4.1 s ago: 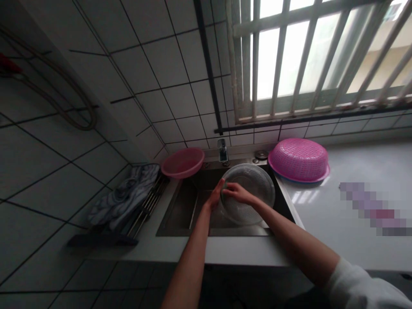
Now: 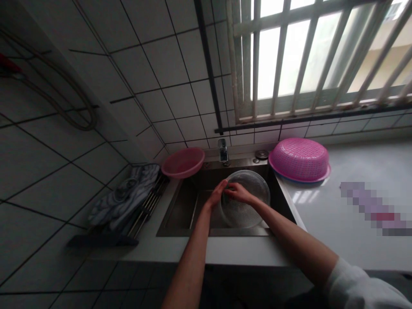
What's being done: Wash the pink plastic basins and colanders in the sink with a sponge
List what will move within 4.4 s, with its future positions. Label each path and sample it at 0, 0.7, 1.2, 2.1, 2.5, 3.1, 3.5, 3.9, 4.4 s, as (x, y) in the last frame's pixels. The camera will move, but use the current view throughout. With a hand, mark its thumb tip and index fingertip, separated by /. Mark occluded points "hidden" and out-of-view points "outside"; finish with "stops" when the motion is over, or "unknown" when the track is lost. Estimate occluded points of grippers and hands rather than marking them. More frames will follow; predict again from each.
green sponge: (227, 191) (226, 191) (231, 185) (233, 181) (232, 184) (226, 189) (228, 187) (226, 192) (226, 193)
right hand: (225, 191)/(226, 193) (225, 190)/(225, 191) (231, 181)/(231, 184) (233, 178)/(234, 181) (229, 182)/(229, 184) (227, 188)/(227, 190) (227, 188)/(227, 190) (226, 190)/(226, 192) (226, 192)/(224, 192)

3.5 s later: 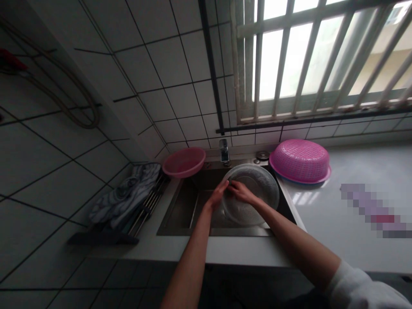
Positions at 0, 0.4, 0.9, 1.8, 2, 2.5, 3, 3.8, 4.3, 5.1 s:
green sponge: (229, 187) (227, 192) (227, 193) (230, 185) (224, 196) (227, 188) (233, 185) (232, 187) (227, 190) (231, 187)
right hand: (228, 187)/(228, 190) (227, 190)/(226, 192) (226, 192)/(225, 192) (230, 182)/(230, 186) (224, 198)/(226, 200) (227, 186)/(228, 189) (230, 184)/(230, 187) (231, 183)/(229, 185) (226, 190)/(225, 191) (230, 185)/(229, 187)

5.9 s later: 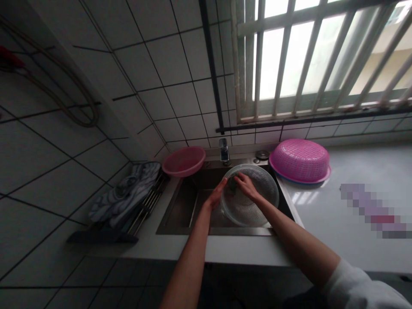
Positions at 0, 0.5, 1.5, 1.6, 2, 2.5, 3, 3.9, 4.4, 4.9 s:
green sponge: (234, 182) (226, 186) (232, 184) (237, 180) (238, 178) (228, 183) (224, 192) (225, 190) (235, 183) (239, 178)
right hand: (234, 179)/(233, 181) (227, 186)/(227, 190) (233, 181)/(232, 184) (237, 177)/(236, 179) (236, 176)/(236, 179) (228, 185)/(229, 188) (224, 194)/(226, 196) (224, 193)/(227, 196) (234, 180)/(232, 182) (236, 177)/(235, 180)

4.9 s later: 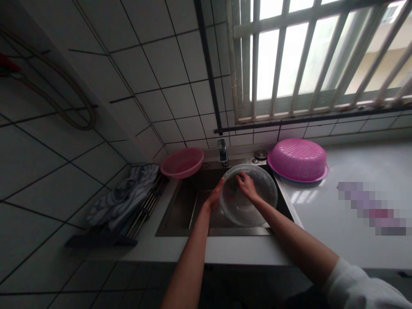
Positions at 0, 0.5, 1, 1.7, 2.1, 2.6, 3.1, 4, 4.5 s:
green sponge: (238, 179) (228, 186) (225, 187) (225, 188) (225, 189) (225, 194) (231, 187) (238, 179) (234, 180)
right hand: (235, 178)/(234, 180) (227, 184)/(228, 187) (225, 188)/(227, 191) (225, 188)/(226, 191) (224, 191)/(226, 194) (227, 194)/(226, 196) (232, 182)/(230, 184) (236, 178)/(234, 180) (234, 177)/(233, 180)

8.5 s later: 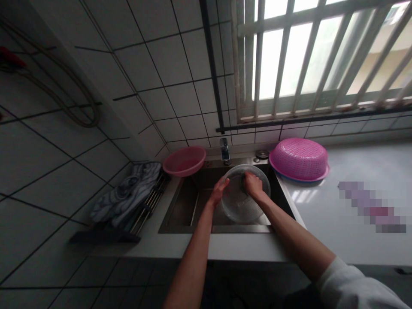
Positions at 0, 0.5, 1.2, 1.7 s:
clear plastic basin: (245, 193) (237, 193) (235, 200) (234, 203)
green sponge: (243, 181) (232, 190) (232, 176) (233, 181)
left hand: (228, 179)/(230, 176) (230, 182)/(226, 175) (231, 189)/(231, 180) (229, 191)/(232, 181)
right hand: (245, 179)/(244, 178) (233, 194)/(234, 193) (235, 181)/(232, 179) (238, 186)/(230, 181)

